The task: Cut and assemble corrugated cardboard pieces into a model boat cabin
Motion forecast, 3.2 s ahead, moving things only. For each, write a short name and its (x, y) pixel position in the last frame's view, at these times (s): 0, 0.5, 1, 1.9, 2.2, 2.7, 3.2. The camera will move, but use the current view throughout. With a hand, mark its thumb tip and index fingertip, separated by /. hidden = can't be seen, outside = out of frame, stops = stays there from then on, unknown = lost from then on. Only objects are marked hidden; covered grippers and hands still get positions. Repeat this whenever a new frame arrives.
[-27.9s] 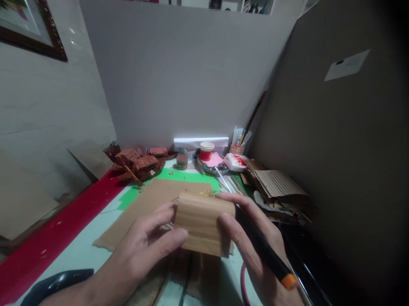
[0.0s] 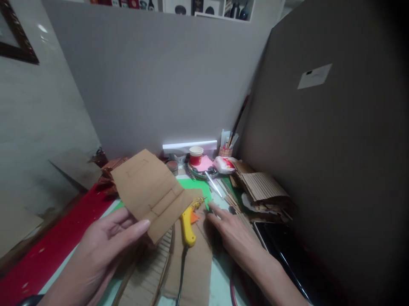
curved brown cardboard piece: (151, 193) (150, 208) (133, 286) outside (147, 285) (142, 262) (143, 252)
black pen with orange end: (213, 218) (216, 237) stops
red-handled scissors: (233, 281) (233, 281) (233, 281) (233, 281) (244, 281) (254, 276) (270, 268)
left hand: (155, 218)/(155, 200) (156, 233)/(156, 207) (142, 208)/(144, 203) (167, 281)/(176, 255) (157, 249)/(163, 237) (156, 215)/(148, 235) (161, 206)/(150, 225)
right hand: (225, 227)/(206, 222) (177, 243)/(168, 239) (192, 259)/(208, 285) (210, 271)/(210, 305) (255, 289)/(253, 288) unknown

